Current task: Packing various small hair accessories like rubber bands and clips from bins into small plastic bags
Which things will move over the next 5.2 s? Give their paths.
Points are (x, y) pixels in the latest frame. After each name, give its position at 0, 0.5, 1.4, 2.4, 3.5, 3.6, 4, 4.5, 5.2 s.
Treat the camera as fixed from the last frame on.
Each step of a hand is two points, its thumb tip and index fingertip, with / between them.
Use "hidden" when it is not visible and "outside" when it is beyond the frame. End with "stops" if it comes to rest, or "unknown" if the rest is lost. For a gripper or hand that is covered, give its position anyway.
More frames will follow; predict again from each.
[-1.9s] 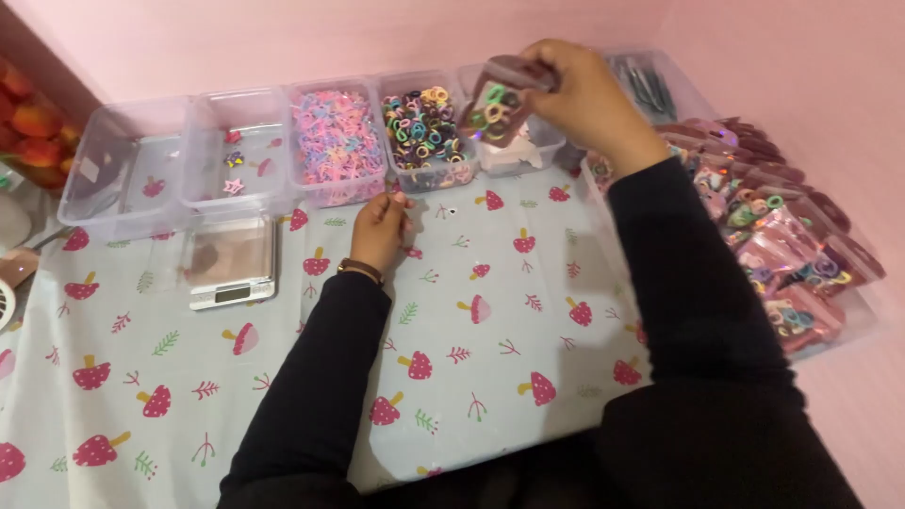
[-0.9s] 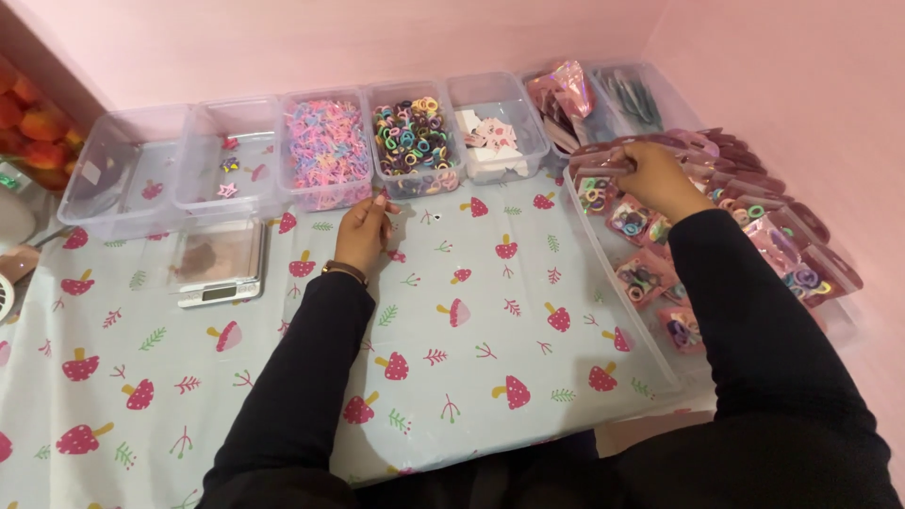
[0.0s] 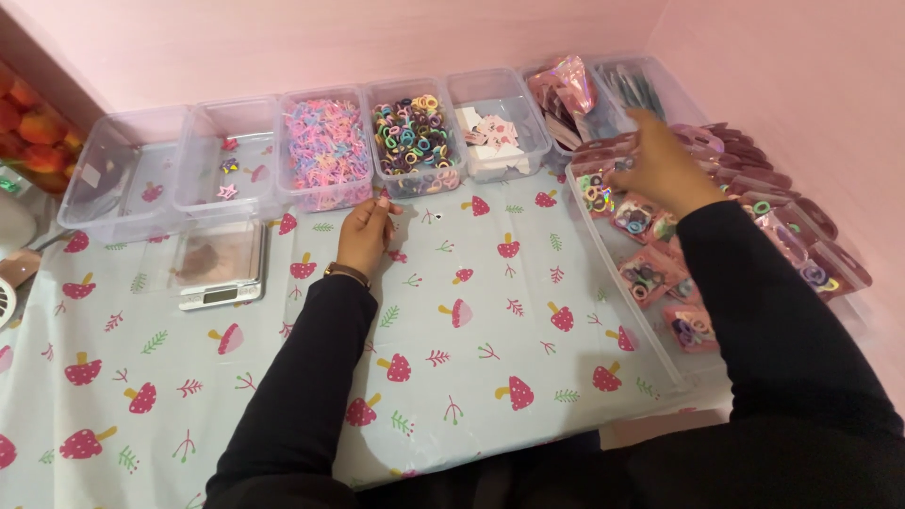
pink holographic zip pouch: hidden hidden (562, 105) (394, 129) (385, 232) (390, 235) (377, 247) (400, 234) (387, 225)
left hand: (382, 199)/(399, 210) (383, 202)/(399, 207) (391, 203)/(405, 205) (374, 191)/(384, 175) (375, 189)/(410, 204) (381, 191)/(427, 207) (384, 221)/(407, 233) (390, 207)/(408, 209) (364, 201)/(395, 204)
right hand: (609, 189)/(629, 115) (596, 100)/(597, 97) (559, 108)/(568, 99) (404, 128)/(403, 125) (404, 207)/(399, 195) (405, 212)/(411, 209) (394, 210)/(399, 228) (383, 204)/(398, 211) (461, 124)/(456, 128)

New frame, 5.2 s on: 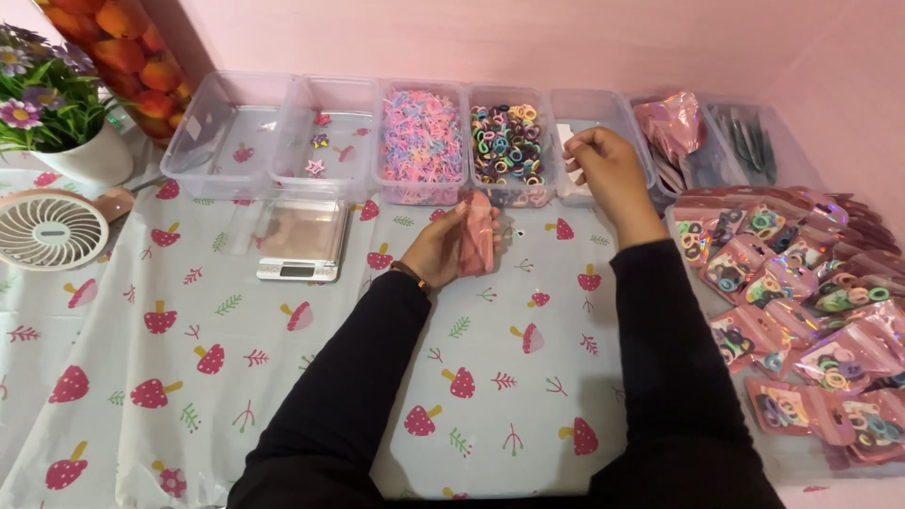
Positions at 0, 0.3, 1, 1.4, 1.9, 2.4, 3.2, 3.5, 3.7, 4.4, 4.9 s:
blue and dark hair ties: hidden hidden hidden hidden (515, 148) (522, 156) (535, 137) (532, 154) (535, 168) (528, 187) (521, 203)
left hand: (461, 205)/(489, 213) (457, 201)/(488, 218) (453, 199)/(487, 218) (451, 198)/(486, 217) (451, 197)/(485, 216) (452, 199)/(488, 217) (457, 204)/(490, 205) (449, 197)/(491, 198) (445, 198)/(488, 201) (488, 214)/(497, 197) (472, 202)/(501, 202)
right hand: (575, 145)/(568, 148) (512, 142)/(505, 169) (470, 150)/(483, 176) (495, 183)/(490, 183) (512, 143)/(511, 138) (520, 128)/(516, 131) (537, 149)/(529, 122) (542, 151)/(530, 138) (548, 146)/(528, 142) (488, 179)/(487, 184) (513, 195)/(489, 170)

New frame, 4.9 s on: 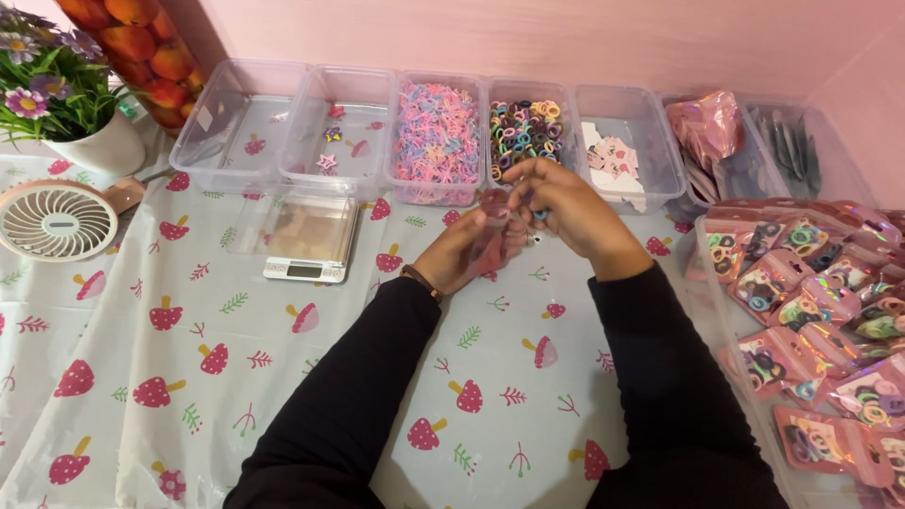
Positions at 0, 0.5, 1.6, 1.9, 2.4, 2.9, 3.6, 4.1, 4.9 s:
pink holographic zip pouch: (489, 238) (481, 241) (493, 228) (495, 229) (489, 229) (483, 231) (484, 232) (489, 231) (472, 222)
blue and dark hair ties: (540, 212) hidden hidden hidden (555, 208) (554, 182) (528, 176) (479, 259) (468, 245)
left hand: (487, 211)/(518, 210) (472, 204)/(508, 218) (501, 226)/(515, 201) (502, 225)/(518, 203) (478, 214)/(516, 207) (468, 202)/(512, 209) (469, 202)/(512, 216) (483, 214)/(512, 208) (447, 190)/(497, 195)
right hand: (531, 204)/(507, 175) (500, 225)/(492, 213) (511, 205)/(516, 198) (505, 211)/(508, 202) (534, 179)/(525, 178) (563, 195)/(550, 143) (532, 171)/(529, 161) (533, 172)/(518, 167) (507, 167)/(540, 193)

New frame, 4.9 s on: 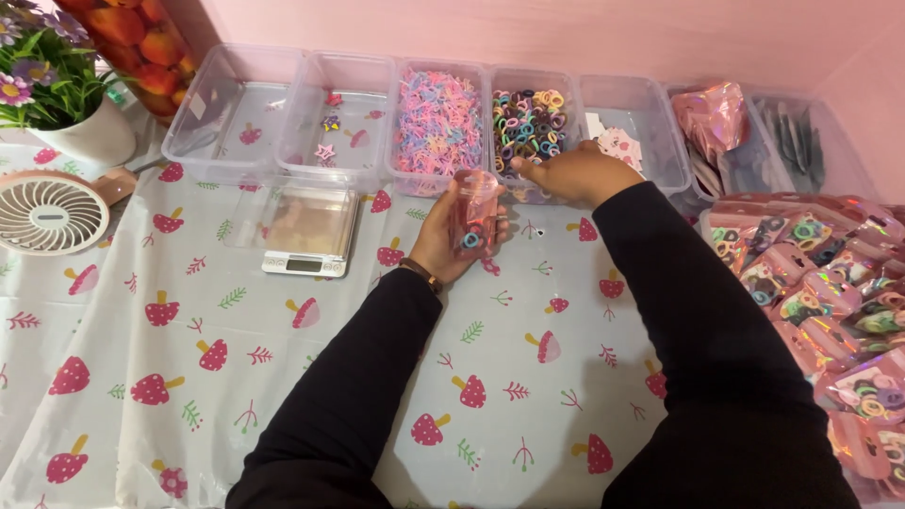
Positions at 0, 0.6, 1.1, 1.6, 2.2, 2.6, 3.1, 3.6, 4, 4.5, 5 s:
pink holographic zip pouch: (475, 215) (475, 215) (475, 215) (481, 216) (492, 226) (495, 229) (494, 228) (474, 216) stops
blue and dark hair ties: (471, 239) (469, 239) (469, 240) (476, 241) (488, 251) (491, 254) (485, 254) (472, 240) stops
pink and peach hair ties: hidden (538, 175) (550, 156) (562, 137) (523, 182) (506, 199) (508, 201) (476, 218) stops
left hand: (451, 182)/(501, 188) (451, 183)/(502, 191) (451, 182)/(502, 189) (461, 189)/(508, 192) (473, 191)/(520, 202) (484, 202)/(519, 212) (483, 205)/(515, 212) (462, 182)/(496, 187) (452, 181)/(496, 186) stops
right hand: (513, 159)/(545, 186) (549, 178)/(536, 174) (563, 150)/(550, 137) (570, 141)/(560, 121) (524, 185)/(518, 163) (509, 201)/(500, 189) (515, 195)/(510, 184) (557, 147)/(549, 149) (540, 135)/(532, 131) (503, 154)/(499, 129) (526, 160)/(529, 147)

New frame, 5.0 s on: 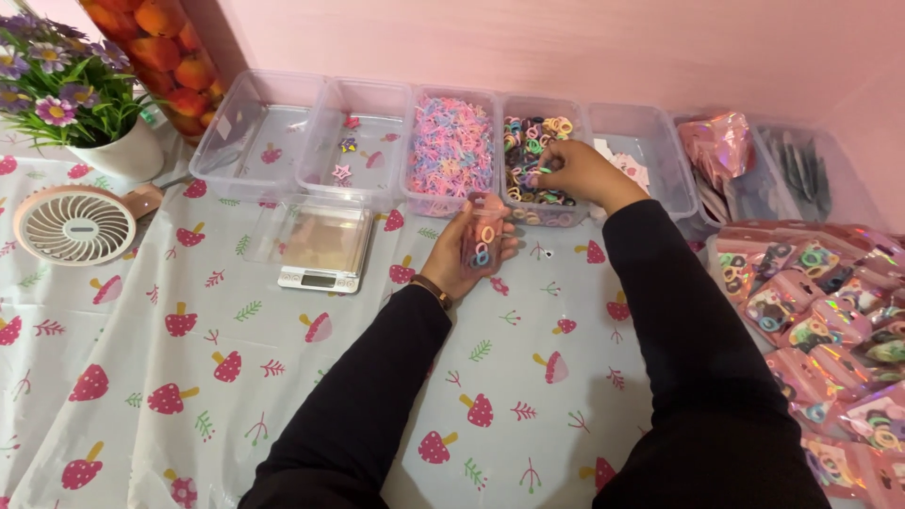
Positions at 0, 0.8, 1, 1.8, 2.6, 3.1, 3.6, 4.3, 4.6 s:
pink holographic zip pouch: (484, 233) (482, 233) (482, 233) (506, 241) (496, 240) (497, 241) (491, 243) stops
blue and dark hair ties: (481, 257) (480, 257) (480, 258) (501, 269) (494, 265) (498, 265) (494, 269) stops
pink and peach hair ties: (485, 239) (485, 239) (485, 239) (504, 252) (494, 253) (497, 251) (492, 256) stops
green, purple and black hair ties: (536, 175) (564, 163) (560, 168) (540, 193) (562, 205) (560, 215) (561, 205) stops
left hand: (464, 205)/(507, 210) (463, 204)/(506, 210) (462, 205)/(505, 209) (499, 226)/(528, 223) (479, 217)/(512, 219) (476, 211)/(521, 215) (467, 209)/(520, 219) (470, 209)/(521, 220) (465, 206)/(515, 216)
right hand: (536, 185)/(538, 172) (558, 166)/(563, 150) (559, 163)/(562, 151) (516, 193)/(506, 180) (553, 195)/(539, 176) (544, 189)/(538, 194) (550, 184)/(542, 173) stops

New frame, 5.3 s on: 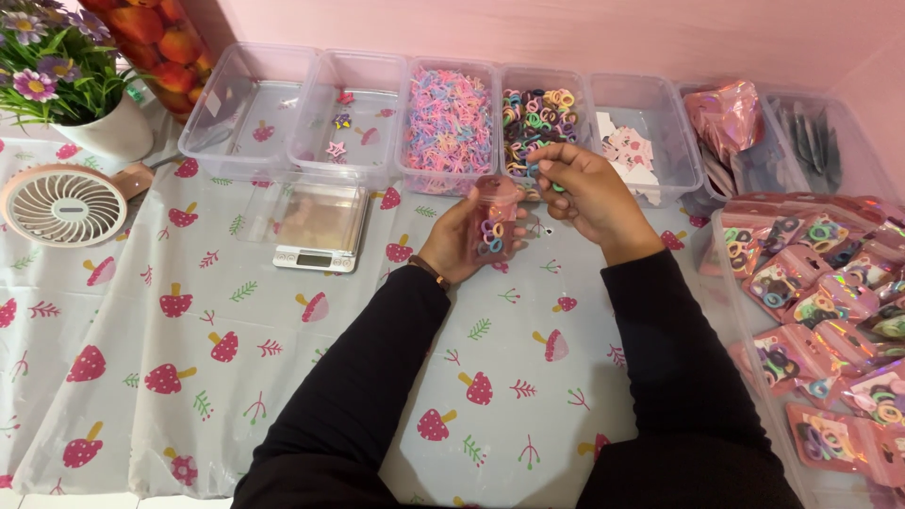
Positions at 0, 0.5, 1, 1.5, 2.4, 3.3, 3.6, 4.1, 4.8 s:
green, purple and black hair ties: (557, 185) (552, 181) (547, 176) (524, 192) (486, 215) (486, 216) (491, 216) (499, 221) hidden
left hand: (474, 188)/(521, 195) (505, 211)/(526, 192) (508, 211)/(525, 191) (505, 204)/(512, 191) (478, 184)/(505, 183) (475, 184)/(506, 185) (480, 190)/(512, 183) (491, 201)/(522, 192) (496, 209)/(516, 215)
right hand: (543, 167)/(533, 155) (524, 186)/(510, 178) (564, 151)/(536, 137) (602, 121)/(556, 122) (514, 146)/(516, 182) (561, 169)/(545, 138) (542, 155)/(547, 131) (535, 170)/(525, 169) (502, 213)/(511, 245)

